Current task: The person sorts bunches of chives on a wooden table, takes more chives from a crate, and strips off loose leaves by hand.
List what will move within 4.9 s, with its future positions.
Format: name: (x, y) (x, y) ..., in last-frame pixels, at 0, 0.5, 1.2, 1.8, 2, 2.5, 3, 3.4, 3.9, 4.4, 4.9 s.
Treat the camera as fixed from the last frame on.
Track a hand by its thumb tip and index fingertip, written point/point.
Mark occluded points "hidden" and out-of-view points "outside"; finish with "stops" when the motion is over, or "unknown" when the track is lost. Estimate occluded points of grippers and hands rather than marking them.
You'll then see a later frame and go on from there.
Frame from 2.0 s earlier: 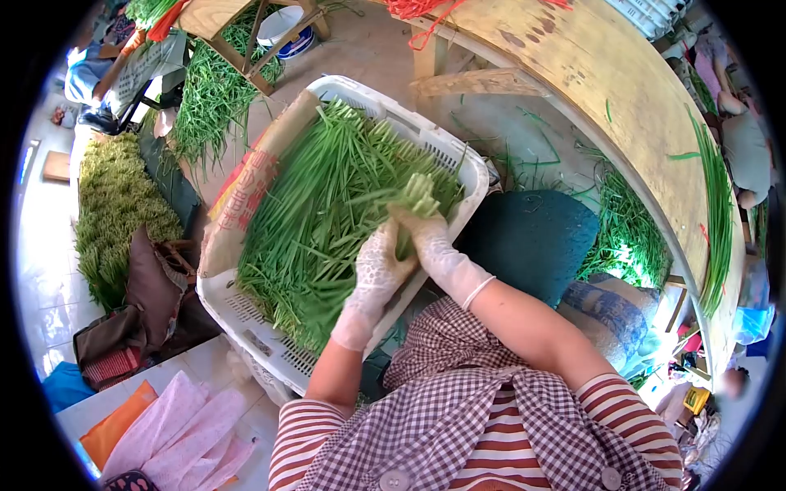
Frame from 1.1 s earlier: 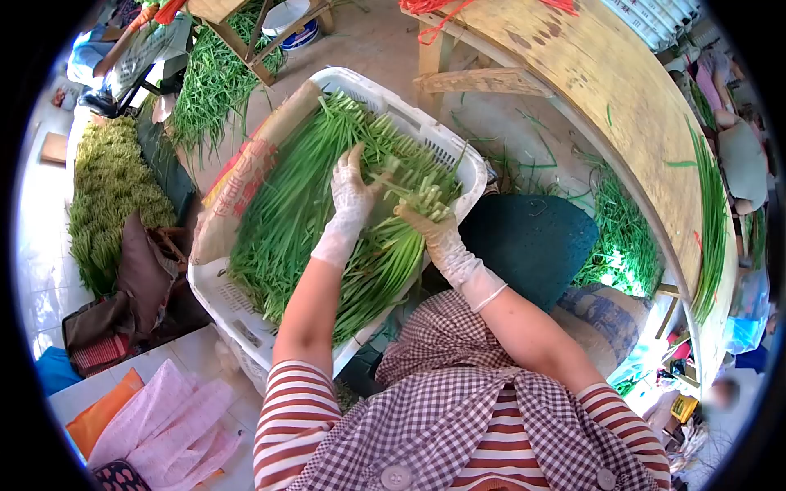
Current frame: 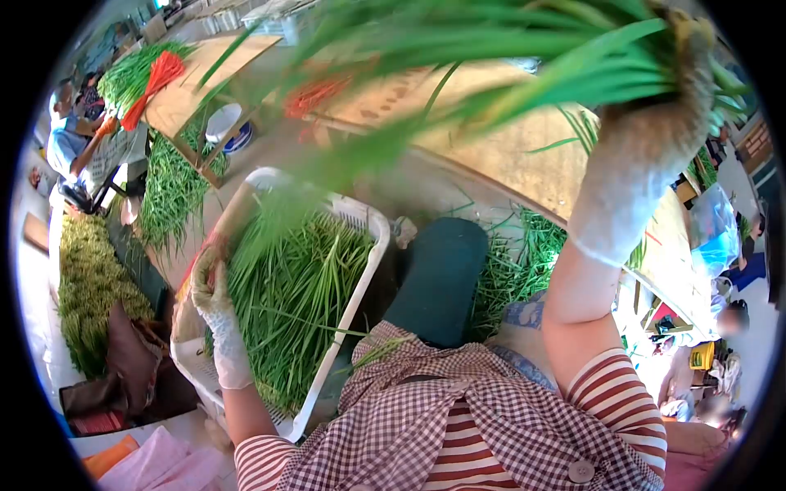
bunch of green chives: (516, 68) (502, 146) (547, 160) (565, 39) (565, 44) (576, 161) (521, 220) (527, 242) (538, 259) (567, 284) (527, 248)
left hand: (219, 265)/(211, 251) (470, 245)/(472, 227) (522, 94)/(528, 104) (584, 79)/(574, 48) (583, 64)/(573, 40) (557, 252)/(562, 207) (546, 248)/(541, 220) (552, 272)/(547, 247) (564, 288)/(564, 267) (560, 236)/(555, 242) (505, 201)/(510, 199)

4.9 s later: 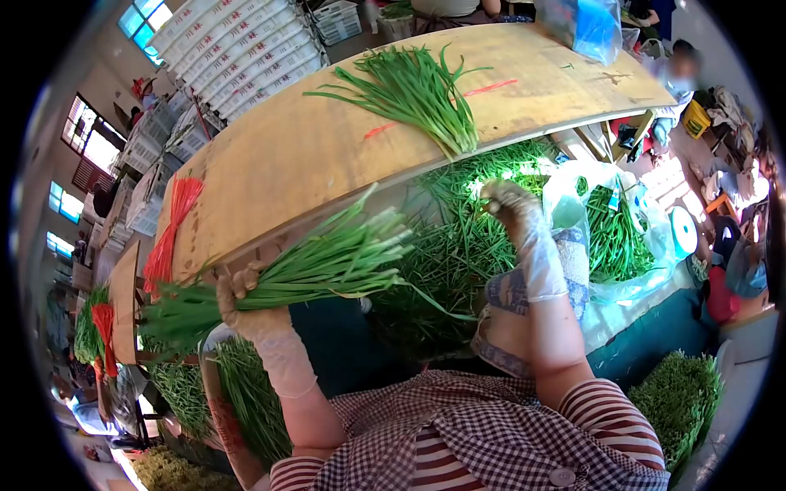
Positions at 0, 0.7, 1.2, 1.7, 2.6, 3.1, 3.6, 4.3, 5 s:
bunch of green chives: (295, 276) (299, 291) (305, 289) (300, 292) (304, 286) (274, 276) (275, 273) (285, 277) (303, 277)
left hand: (223, 277)/(222, 272) (295, 290)/(294, 291) (229, 293)/(245, 306) (222, 305)/(233, 317) (224, 292)/(235, 306) (201, 302)/(213, 307) (210, 299)/(211, 276) (211, 295)/(222, 301) (212, 283)/(227, 291)
right hand: (488, 192)/(485, 184) (401, 236)/(406, 237) (401, 243)/(397, 220) (412, 247)/(408, 240) (400, 262)/(385, 251) (421, 251)/(415, 232) (432, 234)/(428, 229) (391, 263)/(390, 256) (374, 293)/(365, 268)

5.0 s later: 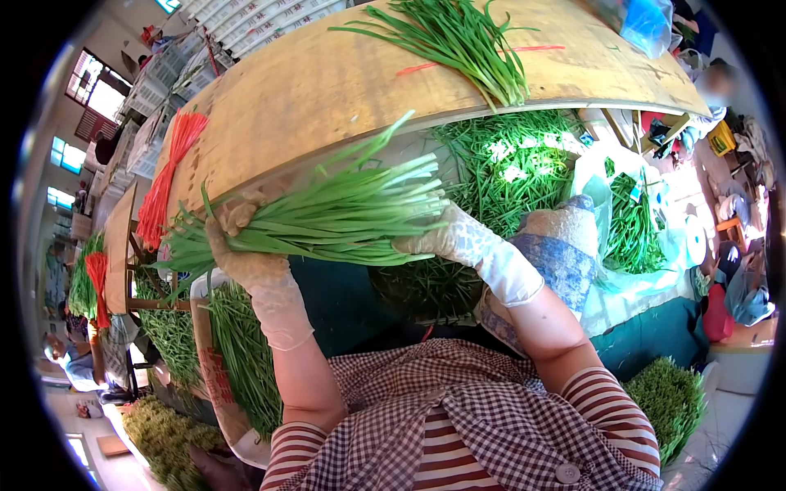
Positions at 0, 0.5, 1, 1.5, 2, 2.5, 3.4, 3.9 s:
bunch of green chives: (313, 221) (260, 218) (288, 217) (293, 224) (287, 219) (299, 222) (283, 222) (313, 236)
left hand: (206, 224)/(223, 233) (177, 250)/(190, 253) (209, 239)/(218, 232) (217, 237)/(231, 240) (209, 246)/(218, 231) (215, 230)/(220, 210) (211, 245)/(218, 224) (241, 217)/(248, 213)
right hand: (395, 245)/(386, 216) (509, 170)/(509, 164) (397, 223)/(391, 213) (399, 213)/(391, 210) (409, 205)/(402, 191) (392, 232)/(391, 217) (442, 196)/(428, 196) (413, 205)/(407, 187)

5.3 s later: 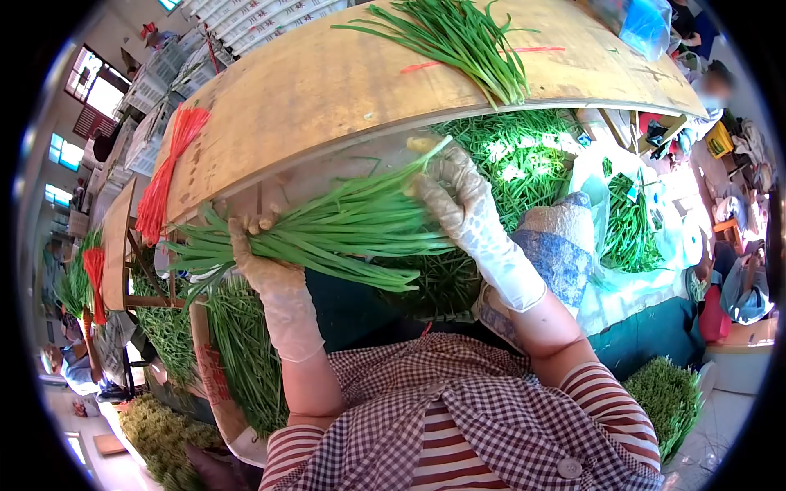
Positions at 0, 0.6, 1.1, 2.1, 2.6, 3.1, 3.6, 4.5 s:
bunch of green chives: (319, 231) (308, 234) (293, 227) (285, 251) (286, 247) (281, 247) (301, 246) (311, 239)
left hand: (230, 222)/(244, 224) (213, 231)/(229, 248) (200, 235)/(212, 258) (201, 278)/(211, 287) (201, 266)/(214, 275) (198, 261)/(211, 277) (206, 252)/(215, 268) (230, 216)/(236, 226)
right hand: (417, 191)/(417, 166) (439, 180)/(435, 166) (419, 205)/(416, 187) (435, 180)/(439, 178) (406, 195)/(407, 182) (449, 170)/(448, 151) (423, 212)/(421, 200) (417, 211)/(412, 198)

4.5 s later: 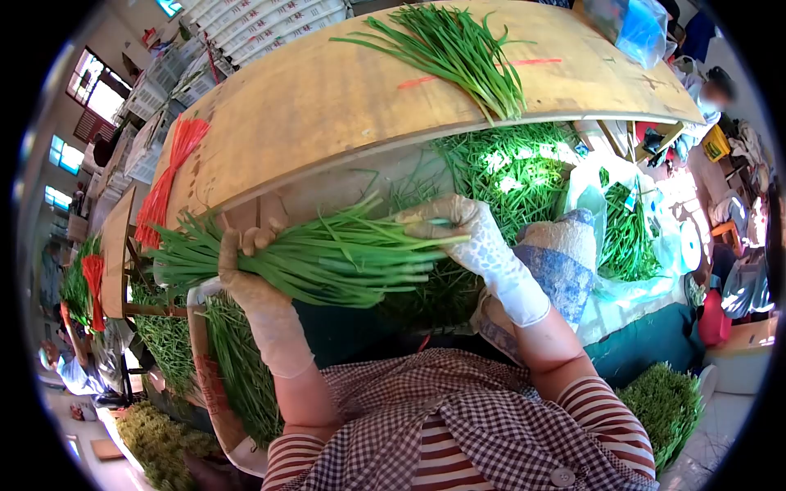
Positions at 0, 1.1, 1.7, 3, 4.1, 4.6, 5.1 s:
bunch of green chives: (309, 255) (296, 257) (269, 267) (277, 240) (275, 264) (306, 250) (317, 256)
left hand: (229, 232)/(235, 242) (214, 247)/(206, 225) (198, 263)/(211, 277) (328, 228)/(311, 232) (201, 260)/(202, 246) (225, 247)/(236, 260) (238, 243)/(249, 259)
right hand: (414, 228)/(409, 215) (431, 217)/(428, 206) (377, 238)/(349, 189) (360, 224)/(369, 208) (455, 125)/(464, 104) (440, 218)/(439, 197) (413, 250)/(396, 240)

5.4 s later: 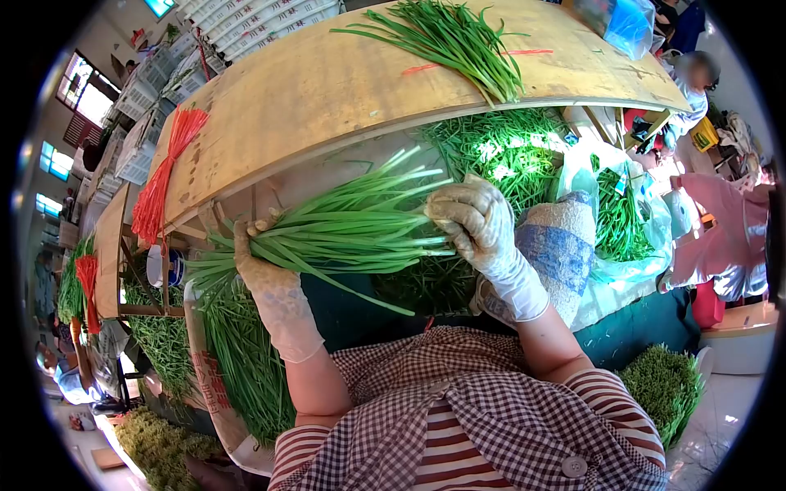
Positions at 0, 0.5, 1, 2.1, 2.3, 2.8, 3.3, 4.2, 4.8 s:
bunch of green chives: (322, 233) (315, 235) (304, 224) (297, 217) (299, 219) (305, 221) (306, 224) (302, 225) (297, 209)
left hand: (234, 224)/(248, 235) (225, 229)/(237, 241) (212, 235)/(223, 246) (216, 229)/(225, 235) (219, 229)/(229, 235) (221, 227)/(231, 237) (221, 229)/(230, 239) (218, 232)/(226, 246) (219, 232)/(227, 227)
right hand: (434, 226)/(433, 207) (452, 188)/(447, 190) (415, 244)/(415, 222) (420, 222)/(417, 200) (397, 228)/(394, 212) (439, 213)/(442, 213) (414, 217)/(411, 208) (478, 176)/(478, 170) (500, 178)/(487, 165)

